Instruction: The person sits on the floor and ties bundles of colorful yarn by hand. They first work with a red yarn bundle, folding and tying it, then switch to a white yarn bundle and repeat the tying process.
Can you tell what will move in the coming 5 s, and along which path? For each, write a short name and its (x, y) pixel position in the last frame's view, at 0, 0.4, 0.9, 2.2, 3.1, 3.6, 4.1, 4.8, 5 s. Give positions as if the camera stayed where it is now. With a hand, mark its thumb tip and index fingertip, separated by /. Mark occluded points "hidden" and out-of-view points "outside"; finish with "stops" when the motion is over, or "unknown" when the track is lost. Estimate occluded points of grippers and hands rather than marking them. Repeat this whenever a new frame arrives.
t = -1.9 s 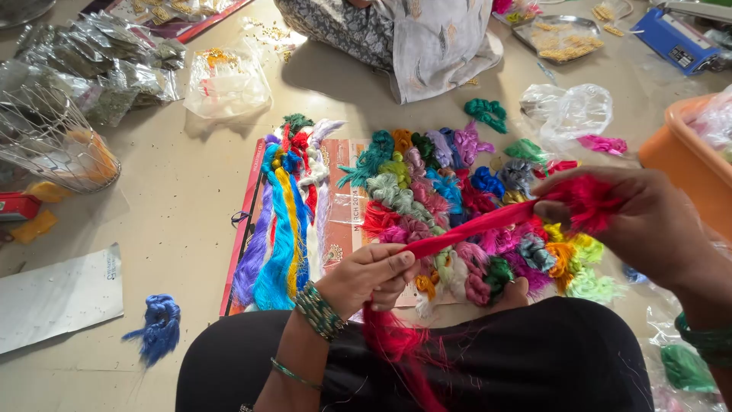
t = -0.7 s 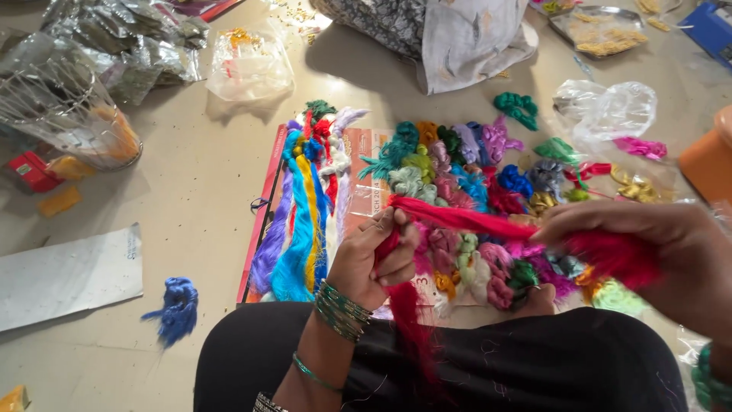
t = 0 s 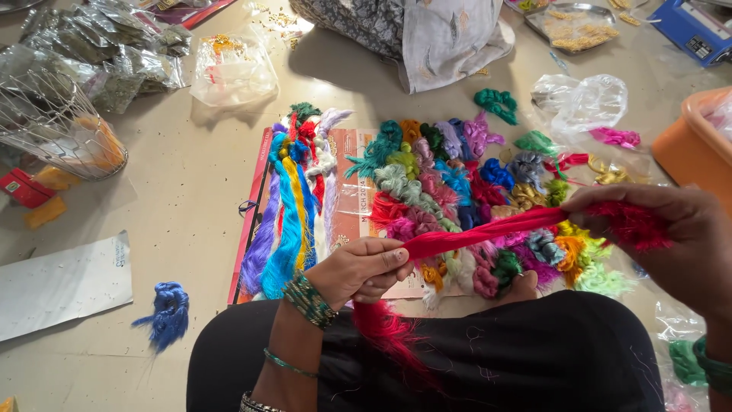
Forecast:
long red yarn bundle: (457, 239) (470, 242) (477, 235) (398, 218) (401, 221) (402, 220) (405, 222) (409, 230) (408, 235)
left hand: (402, 251)/(398, 275) (466, 273)/(441, 172) (460, 258)/(461, 263) (370, 208)/(413, 227) (407, 225)/(428, 228) (415, 227)/(418, 230) (415, 225)/(411, 201) (399, 223)/(403, 218) (410, 244)/(411, 233)
right hand: (594, 222)/(576, 200) (491, 235)/(472, 190) (568, 220)/(534, 186) (441, 219)/(437, 215) (422, 225)/(410, 234) (428, 225)/(417, 232) (434, 221)/(419, 223) (427, 223)/(415, 225) (428, 223)/(419, 232)

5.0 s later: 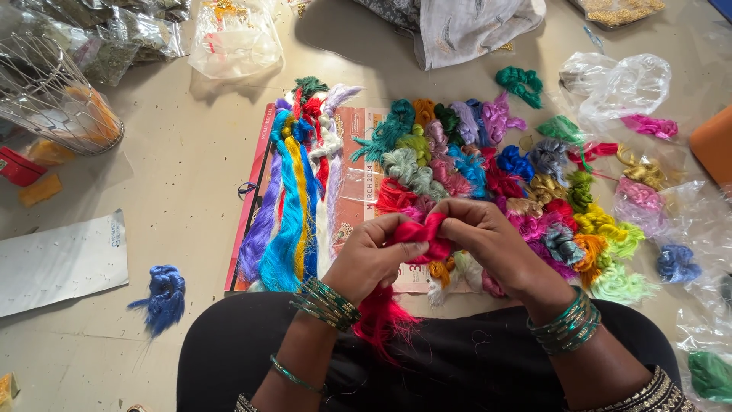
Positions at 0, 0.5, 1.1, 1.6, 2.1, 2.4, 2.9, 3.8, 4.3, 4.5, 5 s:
long red yarn bundle: (415, 235) (408, 235) (409, 228) (419, 223) (424, 224) (433, 230) (451, 213) (439, 206) (467, 198) (483, 204) (540, 232)
left hand: (417, 244)/(419, 232) (396, 214)/(409, 218) (402, 217)/(413, 221) (409, 233)/(406, 214) (407, 235)/(404, 215) (424, 251)/(419, 235) (425, 237)/(419, 222) (449, 217)/(430, 177) (424, 234)/(414, 222) (426, 257)/(413, 239) (363, 226)/(366, 219)
right hand: (438, 222)/(428, 232) (425, 231)/(407, 215) (433, 222)/(426, 207) (447, 215)/(439, 205) (471, 202)/(464, 197) (487, 194)/(479, 189) (534, 159)/(528, 152) (452, 172)/(439, 147) (560, 156)/(547, 128) (557, 169)/(549, 137) (581, 173)/(571, 133)

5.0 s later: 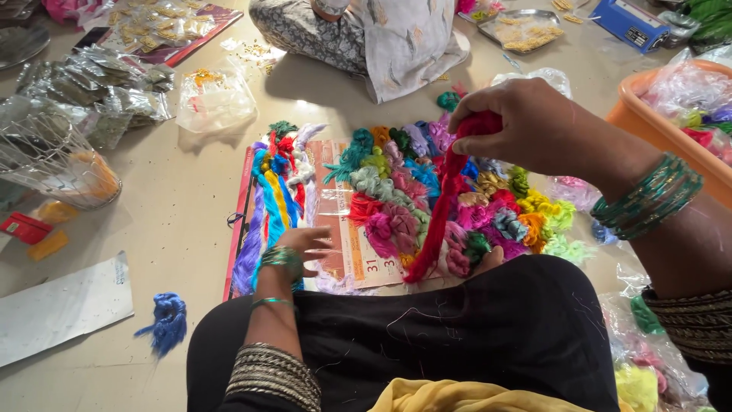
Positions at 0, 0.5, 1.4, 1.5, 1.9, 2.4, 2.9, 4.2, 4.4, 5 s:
long red yarn bundle: (445, 197) (437, 179) (430, 187) (432, 187) (435, 199) (468, 224) (462, 216) (479, 203) (479, 204) (465, 216)
left hand: (333, 238)/(336, 234) (462, 177)/(456, 174) (431, 189)/(440, 168) (431, 187)/(440, 167) (411, 226)/(412, 228) (395, 300)/(397, 274) (359, 261)/(363, 227) (435, 191)/(426, 142) (491, 199)/(483, 175) (403, 279)/(403, 273)
right hand: (458, 150)/(451, 127) (439, 160)/(434, 138) (459, 143)/(449, 125) (461, 198)/(459, 174) (488, 178)/(504, 174) (501, 183)/(518, 181) (484, 170)/(516, 176) (513, 148)/(534, 142) (508, 158)/(546, 156) (515, 164)/(539, 162)

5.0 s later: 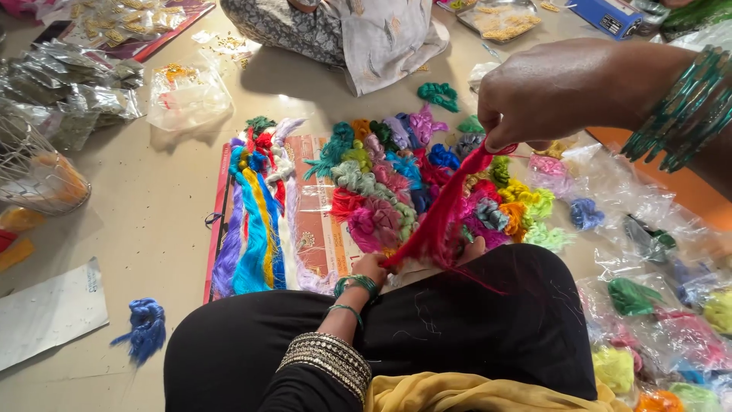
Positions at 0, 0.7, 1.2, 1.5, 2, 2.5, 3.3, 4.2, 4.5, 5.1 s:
long red yarn bundle: (447, 203) (449, 194) (461, 214) (503, 215) (581, 258) (580, 230) (457, 162) (370, 177) (370, 184) (405, 190)
left hand: (391, 269)/(390, 263) (465, 200)/(451, 201) (403, 286)/(400, 284) (410, 290)/(405, 287) (367, 281)/(373, 281) (350, 221)/(343, 197) (435, 199)/(440, 206) (328, 231)/(337, 243) (312, 230)/(322, 247) (328, 228)/(336, 243)
right hand: (489, 146)/(512, 143) (474, 158)/(495, 155) (521, 155)/(545, 154) (547, 161)/(575, 160) (703, 260)/(705, 256) (673, 183)/(679, 188) (523, 119)/(548, 120) (456, 111)/(458, 115) (470, 124)/(463, 112) (501, 159)/(494, 144)

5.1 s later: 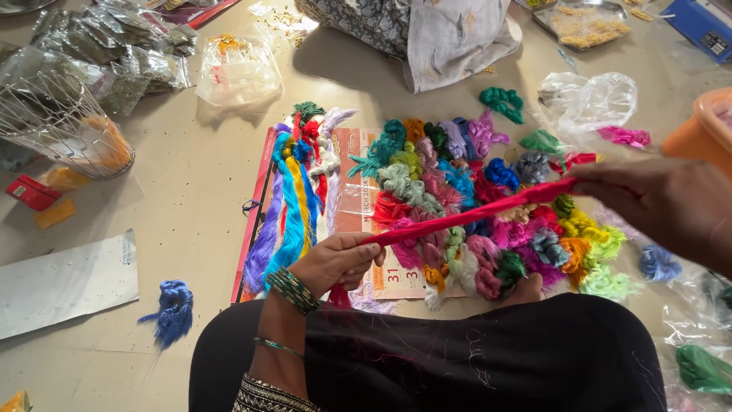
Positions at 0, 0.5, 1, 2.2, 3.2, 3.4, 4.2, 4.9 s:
long red yarn bundle: (463, 217) (458, 180) (429, 181) (434, 212) (473, 193) (497, 196) (503, 209) (503, 252)
left hand: (373, 245)/(379, 263) (403, 254)/(405, 250) (415, 260)/(410, 265) (343, 266)/(335, 252) (418, 247)/(422, 240) (434, 261)/(439, 258) (458, 256)/(448, 255) (401, 204)/(384, 188)
right hand: (582, 200)/(575, 180) (522, 147)/(533, 118) (452, 137)/(477, 127) (500, 112)/(510, 100) (567, 137)/(573, 122) (579, 138)/(592, 124) (585, 149)/(601, 140) (586, 191)/(603, 171)

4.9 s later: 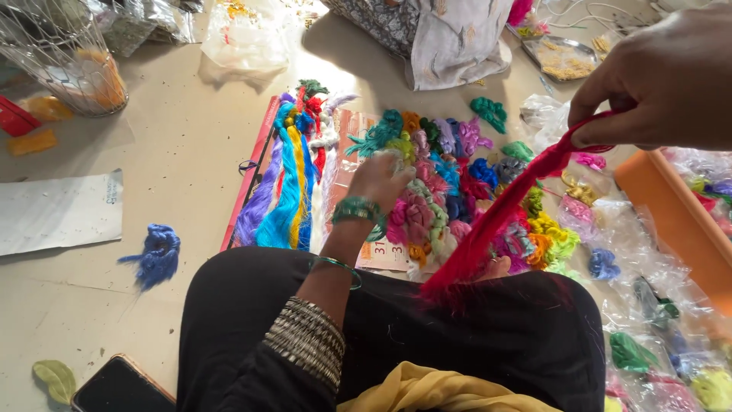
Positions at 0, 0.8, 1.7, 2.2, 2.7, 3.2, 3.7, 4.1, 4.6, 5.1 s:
long red yarn bundle: (511, 200) (506, 202) (509, 210) (507, 207) (523, 163) (527, 206) (519, 217) (527, 200) (503, 199) (486, 179)
left hand: (414, 172)/(397, 158) (416, 247)/(420, 242) (350, 218)/(344, 215) (491, 204)/(492, 102) (449, 204)/(451, 205) (422, 265)/(420, 256) (550, 225)/(570, 114) (535, 216)/(543, 219) (466, 249)/(467, 259) (436, 233)/(439, 250)
right hand: (584, 149)/(595, 140) (578, 174)/(594, 170) (584, 171)/(601, 170) (575, 168)/(590, 165) (636, 125)/(629, 115) (622, 162)/(629, 158) (588, 172)/(608, 172) (612, 170)/(626, 167) (596, 153)/(594, 151) (570, 143)/(563, 130)

